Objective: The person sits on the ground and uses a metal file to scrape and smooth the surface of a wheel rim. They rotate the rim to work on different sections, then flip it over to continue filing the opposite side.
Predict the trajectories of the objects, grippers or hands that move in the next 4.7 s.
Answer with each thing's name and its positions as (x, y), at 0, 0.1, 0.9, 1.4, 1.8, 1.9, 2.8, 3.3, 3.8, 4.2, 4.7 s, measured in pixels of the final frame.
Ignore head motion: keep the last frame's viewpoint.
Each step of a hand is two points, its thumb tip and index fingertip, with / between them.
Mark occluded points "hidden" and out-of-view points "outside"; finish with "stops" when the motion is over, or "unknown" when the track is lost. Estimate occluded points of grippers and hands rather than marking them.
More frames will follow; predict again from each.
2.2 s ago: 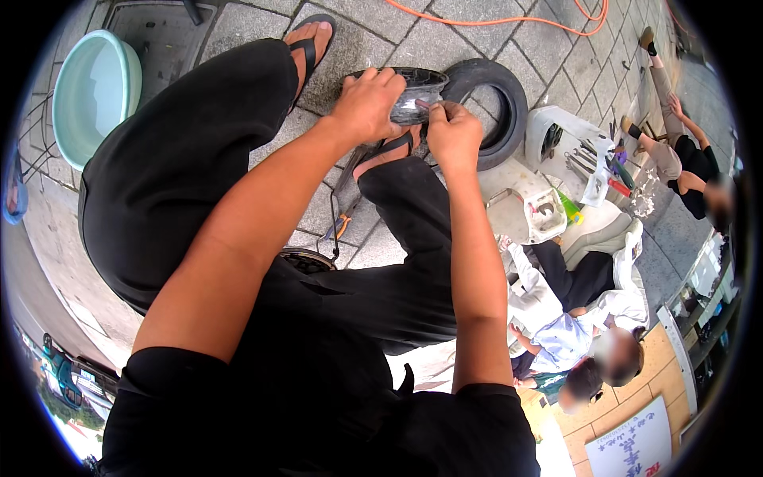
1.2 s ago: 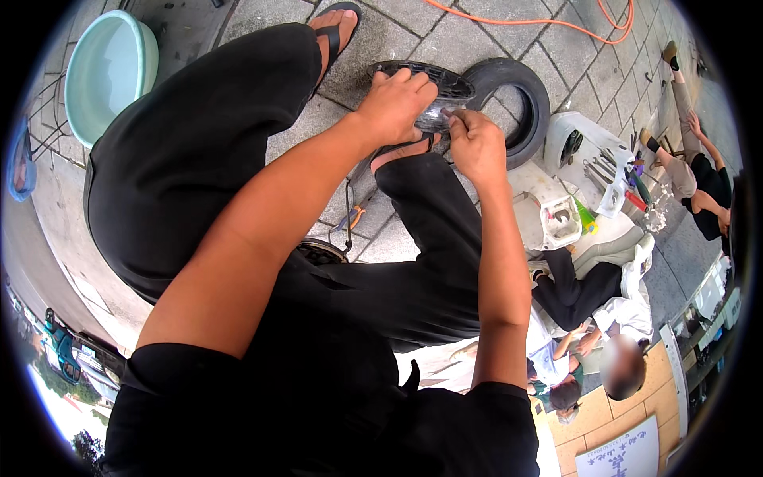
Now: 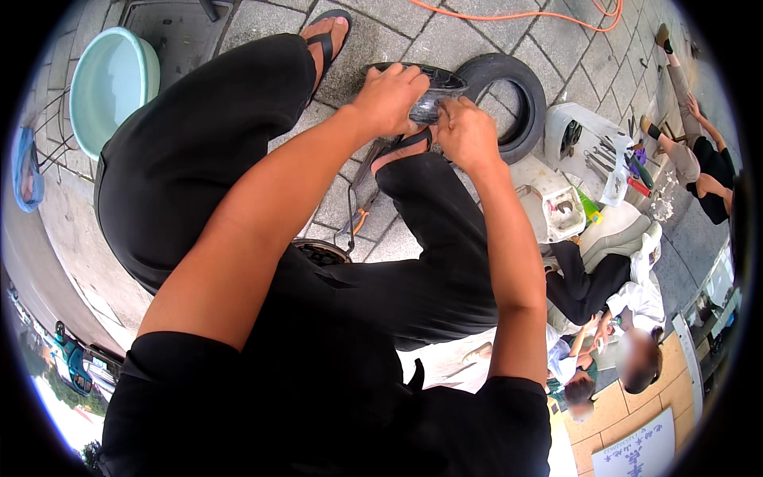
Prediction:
metal wheel rim: (423, 92) (428, 93) (454, 94) (649, 160) (656, 110) (651, 112) (645, 120) (628, 102) (637, 86) (646, 65) hidden
small reddish file: (449, 110) (449, 110) (551, 124) (670, 175) (704, 147) (702, 151) (703, 142) (687, 114) (692, 116) (689, 108) (727, 177)
left hand: (411, 123)/(418, 90) (409, 123)/(418, 87) (439, 132)/(425, 79) (564, 207)/(633, 142) (594, 172)/(609, 85) (593, 174)/(590, 76) (625, 167)/(607, 79) (620, 166)/(594, 78) (591, 145)/(592, 59) (576, 133)/(624, 75) (597, 129)/(679, 103)
right hand: (447, 110)/(446, 105) (452, 112)/(452, 107) (560, 144)/(555, 135) (667, 208)/(660, 172) (700, 190)/(695, 122) (698, 189)/(696, 125) (700, 177)/(696, 126) (683, 143)/(672, 108) (687, 143)/(681, 106) (687, 142)/(681, 94) (713, 211)/(721, 160)

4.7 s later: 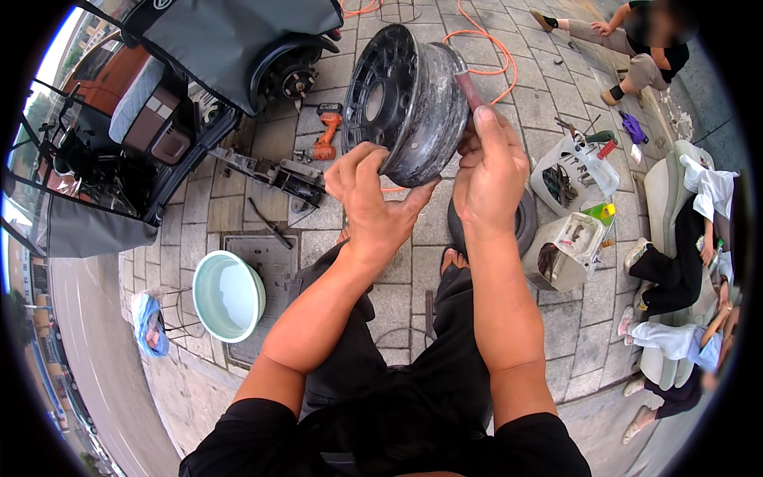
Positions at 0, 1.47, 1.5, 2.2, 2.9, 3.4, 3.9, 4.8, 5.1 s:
metal wheel rim: (405, 105) (426, 90) (426, 92) (435, 127) (417, 163) (397, 221) (403, 256) (411, 266) (405, 275)
small reddish file: (470, 92) (465, 105) (464, 102) (473, 90) (456, 111) (425, 180) (412, 256) hidden hidden
left hand: (428, 184)/(388, 149) (452, 195)/(391, 135) (452, 195)/(392, 135) (452, 198)/(412, 142) (436, 191)/(402, 168) (420, 237)/(392, 242) (430, 265)/(407, 271) (440, 289)/(420, 288) (421, 301)/(386, 286)
right hand: (487, 113)/(467, 92) (489, 133)/(474, 112) (489, 131)/(474, 111) (494, 112)/(477, 104) (470, 124)/(454, 122) (435, 183)/(434, 183) (419, 258)/(418, 252) (417, 274)/(428, 277) (418, 287)/(429, 289)

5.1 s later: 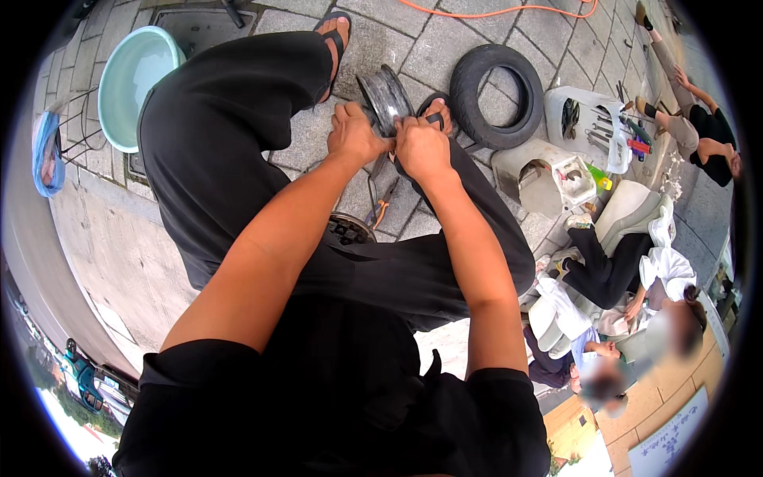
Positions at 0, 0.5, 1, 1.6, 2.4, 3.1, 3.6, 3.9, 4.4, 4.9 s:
metal wheel rim: (385, 101) (392, 112) (397, 112) stops
left hand: (391, 139)/(354, 104) (374, 126)/(389, 94) (390, 121)/(397, 98) (390, 125)/(399, 101) (402, 132)/(412, 108) (405, 145)/(414, 112) stops
right hand: (399, 123)/(409, 130) (391, 123)/(391, 127) (393, 127)/(395, 127) (395, 136)/(398, 136) (413, 138)/(413, 140) (421, 136)/(420, 134) stops

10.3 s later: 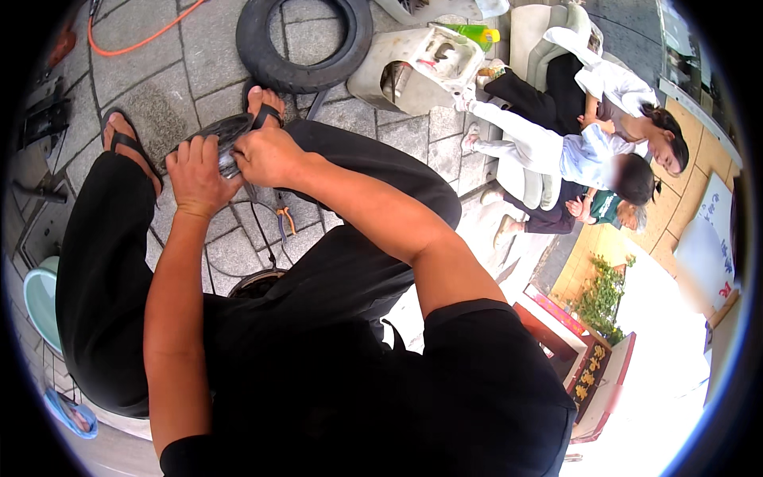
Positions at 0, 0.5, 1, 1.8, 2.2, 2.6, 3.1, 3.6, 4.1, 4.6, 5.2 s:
metal wheel rim: (223, 148) (227, 148) (226, 146) (226, 147) (226, 145) (226, 145) (223, 144) (225, 139) (218, 132) stops
left hand: (239, 169)/(217, 140) (239, 167)/(216, 138) (239, 169)/(216, 137) (239, 167)/(216, 140) (237, 167)/(215, 138) (237, 168)/(216, 139) (230, 163)/(215, 137) (223, 168)/(198, 125) (211, 162)/(192, 117) stops
right hand: (237, 158)/(245, 158) (236, 162)/(245, 165) (236, 159)/(245, 163) (235, 157)/(244, 161) (236, 158)/(247, 163) (233, 158)/(244, 161) (229, 153)/(240, 158) (241, 177)/(256, 154) (234, 207)/(246, 180) (235, 208)/(243, 187) (234, 206)/(244, 191)

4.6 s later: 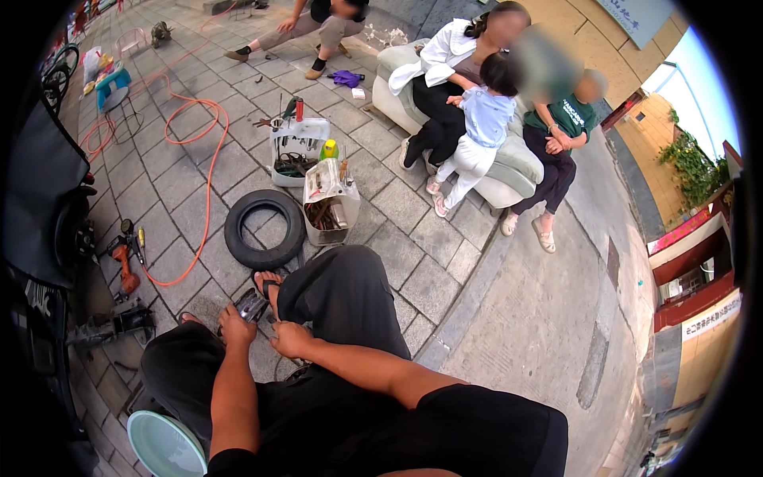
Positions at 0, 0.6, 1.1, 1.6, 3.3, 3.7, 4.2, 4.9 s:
left hand: (253, 326)/(229, 305) (253, 326)/(230, 305) (254, 326)/(231, 304) (254, 324)/(230, 303) (257, 323)/(231, 302) (258, 324)/(232, 303) (262, 322)/(237, 306) (263, 314)/(245, 305)
right hand: (272, 343)/(275, 332) (273, 343)/(279, 335) (274, 345)/(280, 339) (273, 347)/(279, 341) (279, 346)/(282, 343) (277, 346)/(283, 341) (261, 305)/(258, 286) (261, 307)/(269, 307)

